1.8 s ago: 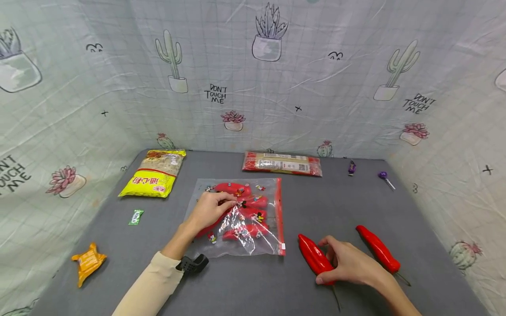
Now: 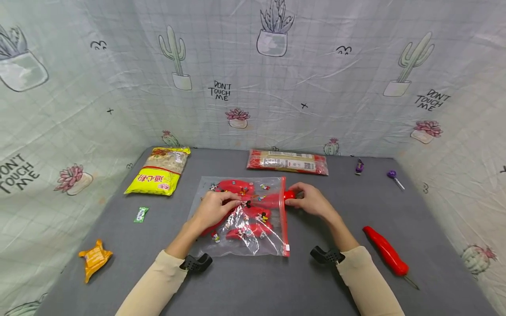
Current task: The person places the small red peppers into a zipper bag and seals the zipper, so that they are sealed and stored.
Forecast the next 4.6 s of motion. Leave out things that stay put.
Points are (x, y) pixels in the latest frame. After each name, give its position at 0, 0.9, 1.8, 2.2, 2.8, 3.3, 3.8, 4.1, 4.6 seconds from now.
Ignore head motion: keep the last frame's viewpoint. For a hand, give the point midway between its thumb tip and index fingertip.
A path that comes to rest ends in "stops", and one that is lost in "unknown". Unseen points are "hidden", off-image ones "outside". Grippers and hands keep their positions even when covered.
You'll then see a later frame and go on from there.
small red pepper: (275, 199) (252, 206) hidden hidden hidden hidden hidden hidden hidden
small red pepper: (387, 250) (387, 250) (387, 250) (387, 250) (388, 249) (377, 232) (332, 210) (307, 207) (277, 212)
right hand: (286, 197) (268, 206) (314, 207) (353, 222) (395, 261) (389, 246) (344, 220) (321, 215) (291, 215)

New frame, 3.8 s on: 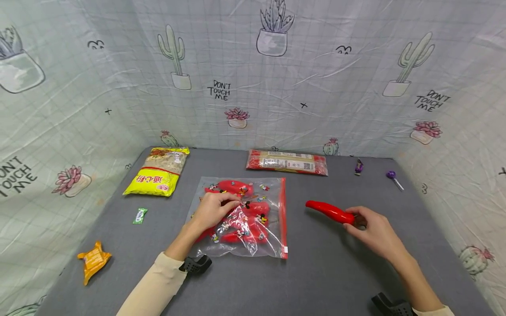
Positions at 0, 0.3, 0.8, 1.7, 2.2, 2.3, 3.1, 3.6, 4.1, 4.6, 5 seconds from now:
clear zipper bag with red seal: (240, 218) (240, 217) (240, 218) (240, 219) (240, 219) (240, 219) (237, 221) (237, 221) (238, 220) (258, 204) (268, 188)
small red pepper: (332, 212) (307, 209) (277, 213) (250, 215) hidden hidden hidden hidden hidden hidden hidden
left hand: (238, 202) (238, 203) (239, 203) (239, 203) (238, 202) (239, 202) (246, 205) (280, 254) (284, 261) (269, 224) (222, 177)
right hand: (344, 221) (321, 216) (291, 216) (267, 214) (286, 196) (289, 191) (283, 187) (283, 188) (285, 188) (303, 176) (335, 163)

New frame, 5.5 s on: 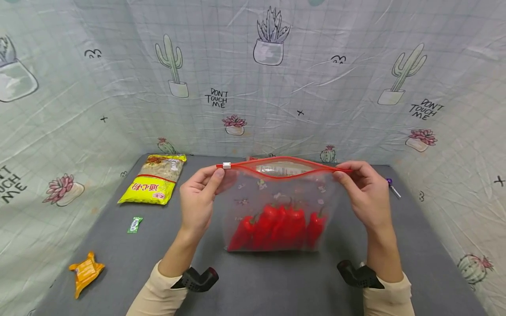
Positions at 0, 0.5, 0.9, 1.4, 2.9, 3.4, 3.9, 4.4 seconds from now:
clear zipper bag with red seal: (277, 208) (277, 209) (277, 210) (277, 211) (265, 207) (268, 197) (272, 187) (270, 224)
left hand: (223, 170) (222, 170) (222, 171) (222, 171) (204, 168) (212, 154) (215, 168) (213, 238)
right hand: (337, 172) (330, 172) (259, 172) (226, 171) (331, 182) (332, 167) (332, 177) (324, 245)

